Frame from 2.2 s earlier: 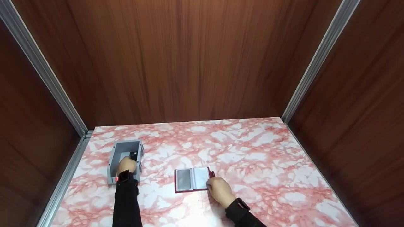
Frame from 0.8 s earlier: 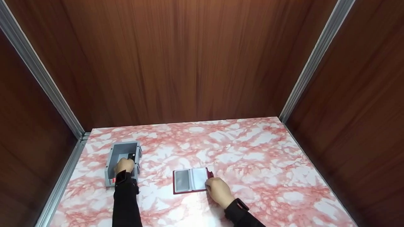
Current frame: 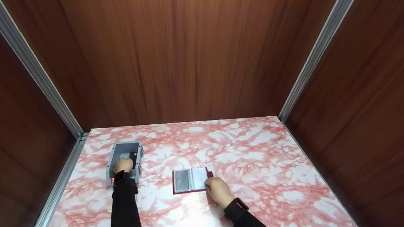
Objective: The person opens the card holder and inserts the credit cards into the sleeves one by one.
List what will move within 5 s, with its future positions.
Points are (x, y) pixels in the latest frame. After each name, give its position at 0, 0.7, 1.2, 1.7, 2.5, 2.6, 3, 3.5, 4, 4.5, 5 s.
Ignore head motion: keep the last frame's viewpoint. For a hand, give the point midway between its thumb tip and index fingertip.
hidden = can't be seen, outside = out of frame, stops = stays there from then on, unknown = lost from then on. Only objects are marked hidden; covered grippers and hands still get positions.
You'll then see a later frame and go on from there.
black credit card: (133, 158) (136, 158) (137, 156) (136, 156) (130, 146) (130, 144) (136, 142) (146, 143) (159, 148) (177, 156) (190, 164)
left hand: (131, 158) (132, 157) (136, 157) (136, 158) (130, 149) (131, 147) (135, 145) (145, 146) (159, 151) (174, 160) (188, 168)
right hand: (210, 185) (211, 185) (211, 185) (210, 185) (210, 185) (210, 185) (210, 185) (210, 185) (207, 177) (204, 167) (203, 162)

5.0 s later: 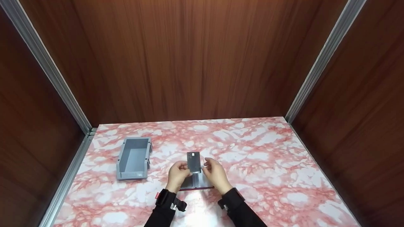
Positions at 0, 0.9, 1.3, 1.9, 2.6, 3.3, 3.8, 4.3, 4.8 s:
black credit card: (194, 162) (198, 164) (200, 166) (200, 171) (200, 173) (199, 174) stops
left hand: (192, 166) (198, 169) (191, 166) (180, 169) (182, 173) stops
right hand: (207, 161) (207, 161) (208, 162) (208, 167) (208, 169) (206, 169) (205, 170) stops

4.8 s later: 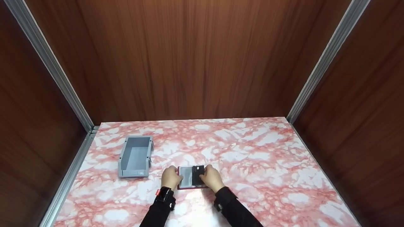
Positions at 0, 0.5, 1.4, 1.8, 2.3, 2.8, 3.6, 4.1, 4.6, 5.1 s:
black credit card: (198, 175) (194, 176) (188, 176) stops
right hand: (206, 171) (202, 172) (197, 172) (197, 173) (202, 169) (212, 163) (219, 169) (223, 169) stops

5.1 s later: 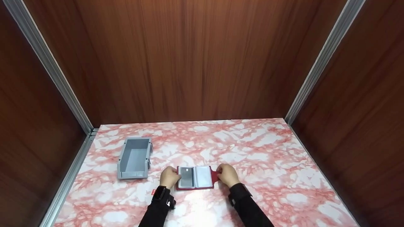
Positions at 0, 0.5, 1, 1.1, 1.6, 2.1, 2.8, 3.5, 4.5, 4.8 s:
red card holder: (196, 177) (198, 176) (202, 176) stops
left hand: (182, 172) (187, 167) (196, 166) (197, 166) (206, 171) (204, 175) stops

